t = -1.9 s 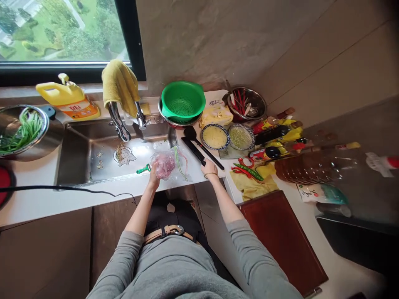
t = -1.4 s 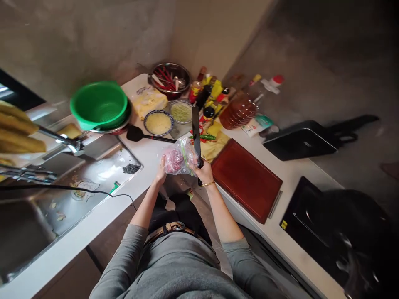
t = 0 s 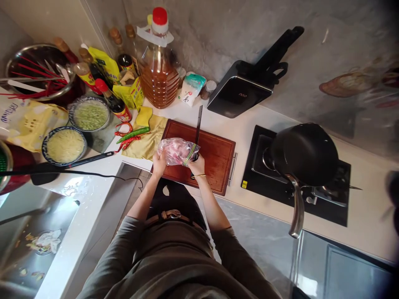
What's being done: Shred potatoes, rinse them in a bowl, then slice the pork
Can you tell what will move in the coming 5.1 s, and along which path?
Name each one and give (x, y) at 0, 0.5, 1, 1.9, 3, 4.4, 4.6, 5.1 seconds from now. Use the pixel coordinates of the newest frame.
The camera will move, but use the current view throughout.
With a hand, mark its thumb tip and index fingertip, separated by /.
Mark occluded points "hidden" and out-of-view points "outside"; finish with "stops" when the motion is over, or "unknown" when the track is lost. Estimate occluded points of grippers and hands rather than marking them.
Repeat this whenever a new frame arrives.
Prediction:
clear zip bag of pork: (178, 152) (179, 154) (173, 150) (175, 154) (173, 155) (171, 156) stops
black cleaver: (198, 130) (206, 135) (192, 125) (210, 150) (197, 164) (194, 152) (196, 158) (196, 152)
left hand: (164, 148)/(167, 150) (164, 148)/(165, 151) (160, 138)/(153, 128) (192, 155)/(181, 152) (188, 154)/(189, 147) (187, 156)/(185, 152) stops
right hand: (182, 158)/(188, 155) (185, 158)/(194, 154) (189, 160)/(196, 154) (213, 171)/(205, 178) (200, 179)/(193, 185) (200, 169)/(197, 177) (201, 171)/(198, 178) (199, 167)/(196, 176)

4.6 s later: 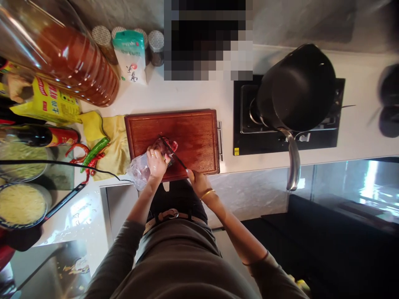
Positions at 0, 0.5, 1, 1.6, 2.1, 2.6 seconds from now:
black cleaver: (174, 154) (172, 148) (163, 139) (164, 139) (167, 146) hidden
right hand: (185, 167)/(186, 173) (181, 164)/(183, 171) (178, 161)/(180, 169) stops

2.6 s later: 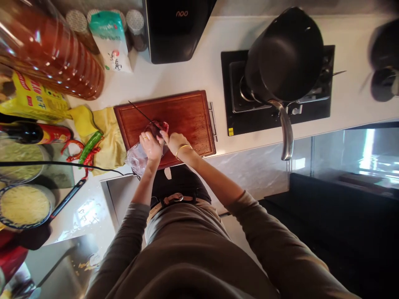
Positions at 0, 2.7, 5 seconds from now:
left hand: (157, 138)/(154, 136) (154, 132)/(150, 129) (155, 130)/(156, 130)

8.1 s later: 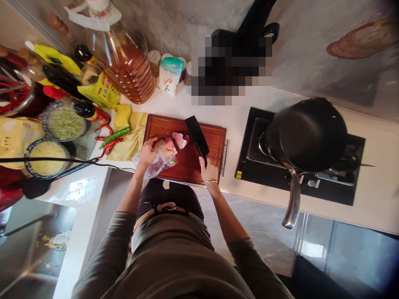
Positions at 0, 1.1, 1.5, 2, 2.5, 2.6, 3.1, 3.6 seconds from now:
clear zip bag of pork: (159, 157) (157, 156) (147, 154) (134, 126) (177, 80) (177, 83) stops
black cleaver: (198, 139) (198, 144) (198, 144) (198, 144) (198, 144) (198, 144) (198, 140) (198, 129)
small piece of pork: (180, 140) (180, 140) (180, 140) (180, 140) (180, 140) (180, 140) (183, 140) (168, 139)
left hand: (158, 143)/(159, 139) (145, 147)/(150, 148) (113, 160)/(124, 158) (63, 133)/(73, 125) (140, 145)/(139, 147) (147, 146)/(144, 149) (181, 144)/(186, 135) (168, 146)/(163, 138)
right hand: (199, 159)/(202, 161) (158, 162)/(163, 149) (147, 163)/(145, 156) (124, 124)/(130, 123) (185, 88)/(190, 77) (185, 106)/(189, 100) (198, 161)/(204, 154) (197, 151)/(201, 145)

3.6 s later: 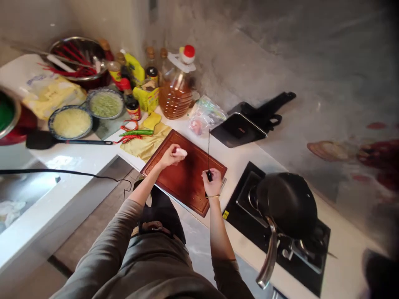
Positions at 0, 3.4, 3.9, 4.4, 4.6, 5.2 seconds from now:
black cleaver: (209, 155) (11, 187) (9, 189) (97, 164) (158, 166) (189, 165)
small piece of pork: (180, 153) outside outside (68, 176) (129, 168) (170, 166)
left hand: (182, 157)/(180, 149) outside outside (50, 171)/(60, 170) (123, 164)/(123, 162) (172, 169)/(172, 162)
right hand: (204, 172)/(208, 169) (5, 193)/(7, 188) (18, 195)/(14, 189) (89, 189)/(97, 179) (151, 188)/(155, 182) (190, 181)/(191, 178)

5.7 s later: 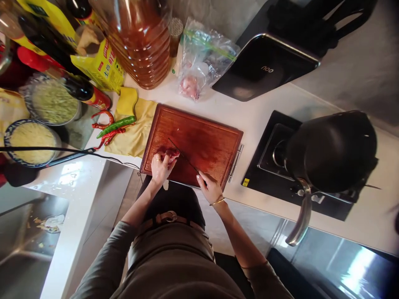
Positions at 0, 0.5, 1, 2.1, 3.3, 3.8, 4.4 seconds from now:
black cleaver: (185, 158) (182, 161) (189, 166) (187, 164) (186, 165) (176, 150) (181, 157)
right hand: (198, 176)/(194, 170) (197, 179)/(193, 172) (197, 179)/(194, 173) (195, 176)/(191, 171) (195, 178)/(191, 172) (188, 173)/(186, 165) (194, 178)/(190, 172)

